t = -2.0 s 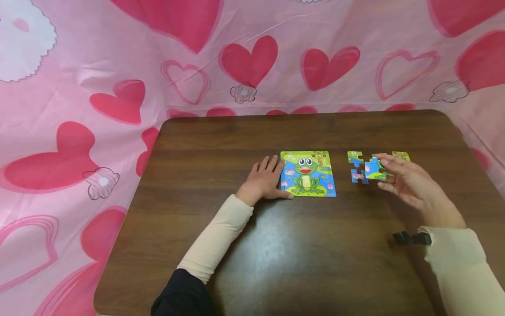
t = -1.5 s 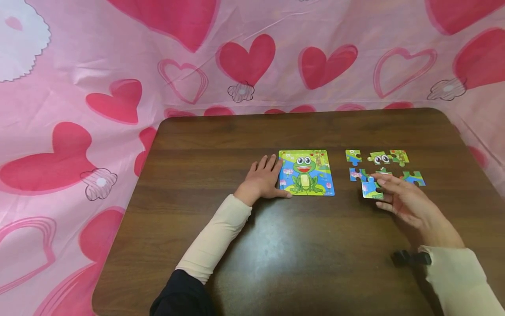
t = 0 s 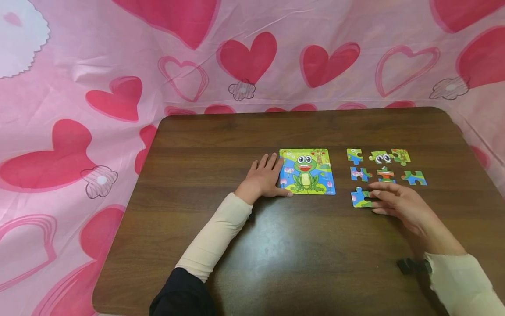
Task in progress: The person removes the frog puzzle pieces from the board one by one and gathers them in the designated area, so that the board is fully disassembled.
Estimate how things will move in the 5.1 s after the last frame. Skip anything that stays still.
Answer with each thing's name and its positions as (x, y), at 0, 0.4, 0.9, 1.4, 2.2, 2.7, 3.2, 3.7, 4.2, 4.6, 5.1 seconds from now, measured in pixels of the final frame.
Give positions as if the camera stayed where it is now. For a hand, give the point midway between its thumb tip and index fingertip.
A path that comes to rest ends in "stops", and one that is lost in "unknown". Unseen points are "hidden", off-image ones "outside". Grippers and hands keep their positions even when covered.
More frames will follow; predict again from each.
green frog belly puzzle piece: (306, 185) (306, 185) (306, 185) (306, 185) (306, 185) (306, 185) (307, 184) (306, 183) (306, 182) (307, 181) (309, 174)
right hand: (375, 189) (382, 190) (362, 182) (326, 167) (312, 163) (309, 169) (306, 172) (306, 172) (307, 175) (307, 176) (310, 166)

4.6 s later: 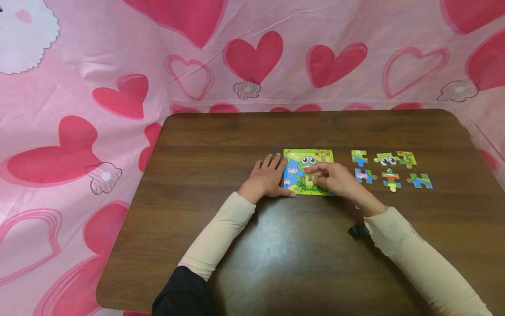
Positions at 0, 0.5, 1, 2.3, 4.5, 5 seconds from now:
green frog belly puzzle piece: (310, 182) (313, 175) (323, 170) (407, 174) (398, 203) (398, 203)
right hand: (310, 176) (314, 166) (325, 161) (419, 167) (423, 194) (400, 177)

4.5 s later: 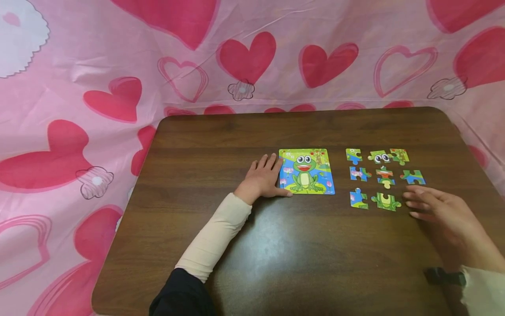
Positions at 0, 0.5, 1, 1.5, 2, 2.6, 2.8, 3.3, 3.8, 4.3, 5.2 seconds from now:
blue corner puzzle piece with pink lotus: (326, 186) (326, 186) (326, 186) (326, 186) (326, 186) (326, 186) (326, 186) (326, 186) (325, 184) (324, 180) (332, 161)
right hand: (416, 190) (393, 174) (351, 157) (320, 149) (319, 156) (319, 164) (318, 165) (319, 172) (317, 175) (316, 173) (328, 151)

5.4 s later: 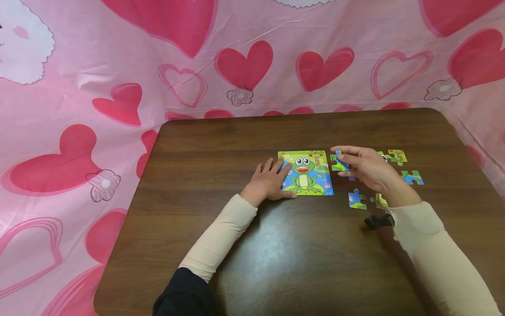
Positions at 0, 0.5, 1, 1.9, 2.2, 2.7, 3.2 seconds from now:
blue corner puzzle piece with pink lotus: (340, 162) (387, 164) (433, 173) (423, 201) (423, 203) (421, 206) (416, 206)
right hand: (336, 152) (387, 154) (439, 164) (431, 196) (429, 197) (427, 197) (424, 189)

